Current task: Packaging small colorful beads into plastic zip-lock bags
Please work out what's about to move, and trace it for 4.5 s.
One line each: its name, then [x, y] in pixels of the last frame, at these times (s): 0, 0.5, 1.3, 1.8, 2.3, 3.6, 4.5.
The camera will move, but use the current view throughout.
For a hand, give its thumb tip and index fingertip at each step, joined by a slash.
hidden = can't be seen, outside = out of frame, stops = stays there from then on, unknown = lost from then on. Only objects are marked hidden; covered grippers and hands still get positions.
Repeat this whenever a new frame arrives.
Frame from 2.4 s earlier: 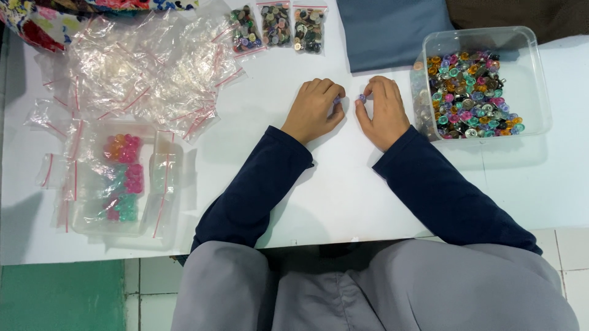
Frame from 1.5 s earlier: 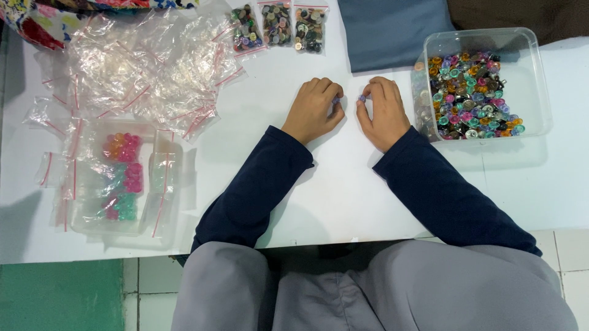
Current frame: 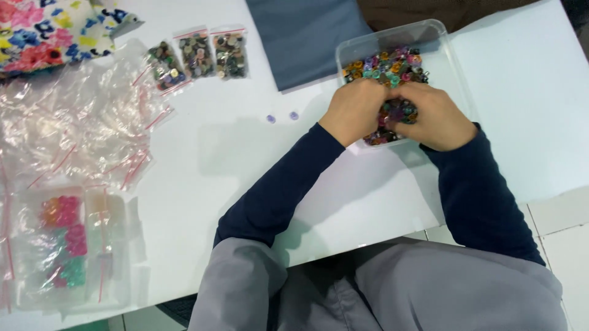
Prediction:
translucent purple button: hidden hidden hidden [375, 88] [250, 120] [227, 131] [224, 131]
left hand: [369, 111]/[374, 105] [364, 108]/[369, 105] [367, 107]/[370, 102] [373, 95]/[375, 86] [254, 124]/[248, 118] [232, 132]/[225, 127] [229, 132]/[220, 129]
right hand: [390, 126]/[387, 97] [381, 119]/[383, 99] [383, 116]/[383, 103] [385, 95]/[396, 102] [288, 138]/[285, 131] [261, 122]/[262, 108] [268, 119]/[275, 114]

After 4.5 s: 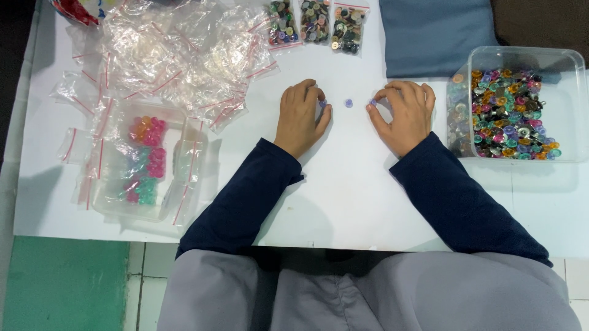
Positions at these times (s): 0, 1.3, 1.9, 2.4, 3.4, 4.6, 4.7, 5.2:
translucent purple button: hidden hidden hidden hidden hidden [510, 94] [509, 97] [527, 83]
left hand: [328, 107]/[320, 101] [326, 107]/[322, 100] [328, 110]/[322, 96] [440, 124]/[446, 106] [477, 101]/[484, 104] [502, 95]/[515, 91] [497, 97]/[514, 95] [530, 91]/[540, 76]
right hand: [370, 105]/[378, 102] [394, 107]/[393, 98] [391, 108]/[392, 98] [449, 117]/[458, 97] [504, 124]/[504, 112] [535, 107]/[524, 110] [548, 101]/[522, 108] [540, 108]/[526, 100]

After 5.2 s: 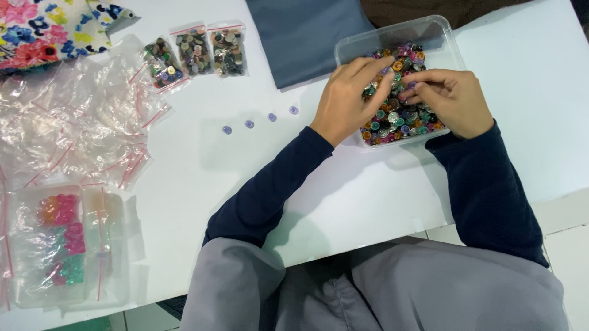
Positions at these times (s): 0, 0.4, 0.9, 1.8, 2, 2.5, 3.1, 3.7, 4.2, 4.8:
translucent purple button: [385, 70] [298, 113] [280, 129] [279, 122] stops
translucent purple button: [410, 85] [376, 89] [295, 122] [296, 116] stops
left hand: [390, 77]/[394, 60] [296, 117]/[297, 111] [279, 132]/[273, 128] [278, 128]/[277, 117] [277, 128]/[278, 116] [278, 129]/[278, 116] [294, 137]/[291, 126] [365, 96]/[373, 88] [357, 97]/[364, 107] [376, 98]/[379, 86]
right hand: [416, 85]/[402, 80] [375, 92]/[370, 84] [289, 123]/[294, 118] [296, 121]/[286, 109] [297, 120]/[288, 109] [297, 120]/[289, 109] [299, 136]/[294, 114] [406, 106]/[403, 79] [405, 105]/[400, 90] [406, 93]/[401, 88]

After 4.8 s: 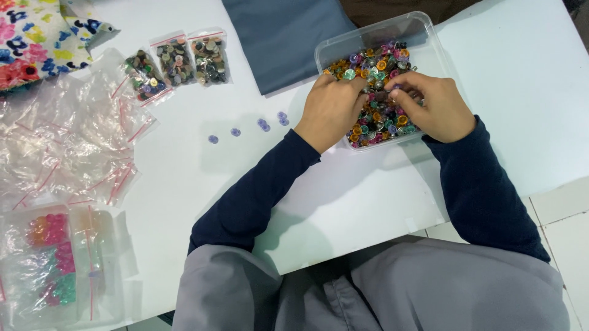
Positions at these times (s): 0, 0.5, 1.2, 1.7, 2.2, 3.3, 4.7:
translucent purple button: hidden hidden hidden [343, 101] [236, 144] [215, 146] [220, 145]
translucent purple button: [396, 88] [393, 108] hidden hidden hidden [236, 140] [242, 135]
left hand: [363, 98]/[366, 86] [362, 99]/[364, 88] [362, 99]/[366, 83] [343, 106]/[336, 103] [239, 149]/[227, 144] [218, 153]/[207, 131] [217, 150]/[217, 140]
right hand: [393, 92]/[388, 87] [391, 113]/[390, 104] [371, 90]/[369, 85] [363, 78]/[354, 66] [270, 148]/[256, 147] [230, 146]/[214, 133] [237, 142]/[232, 132]

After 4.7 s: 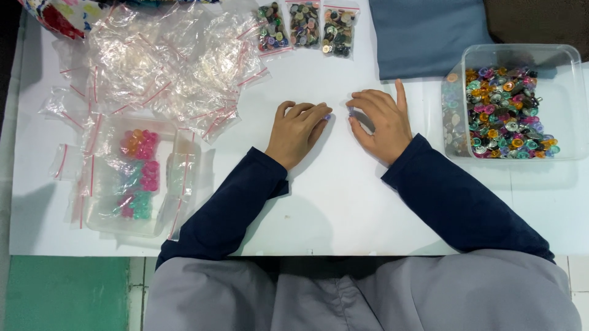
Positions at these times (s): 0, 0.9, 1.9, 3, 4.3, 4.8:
left hand: [323, 120]/[330, 110] [329, 121]/[335, 114] [328, 120]/[334, 113] [494, 130]/[509, 118] [481, 97]/[504, 86] [505, 79]/[515, 73]
right hand: [349, 118]/[348, 107] [352, 120]/[346, 107] [351, 119]/[351, 111] [516, 150]/[525, 103] [530, 103]/[516, 95] [498, 128]/[503, 110]

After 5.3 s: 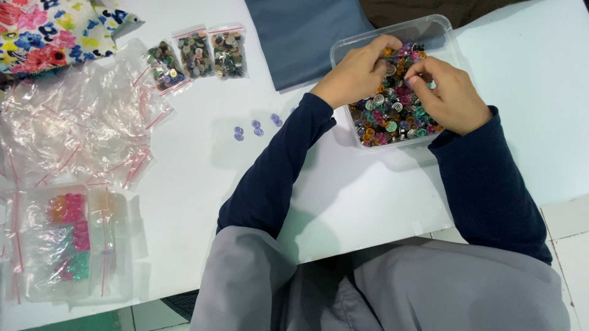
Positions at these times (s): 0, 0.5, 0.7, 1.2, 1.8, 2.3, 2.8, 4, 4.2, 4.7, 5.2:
translucent purple button: hidden hidden hidden [412, 79] hidden hidden hidden [222, 137] [217, 138] [207, 141] [207, 144]
left hand: [380, 62]/[401, 46] [393, 87]/[388, 65] [381, 75]/[384, 81] [390, 65]/[398, 62] [385, 76]/[401, 64] [378, 84]/[387, 76] [375, 84]/[380, 93] [208, 150]/[200, 137] [216, 150]/[209, 143] [217, 156]/[206, 140] [152, 154]/[132, 143]
right hand: [413, 78]/[409, 78] [410, 71]/[410, 94] [400, 82]/[407, 94] [414, 80]/[407, 73] [404, 83]/[399, 80] [398, 83]/[400, 82] [400, 99]/[408, 100] [224, 139]/[214, 128] [212, 141]/[209, 136] [210, 139]/[201, 131] [160, 152]/[133, 132]

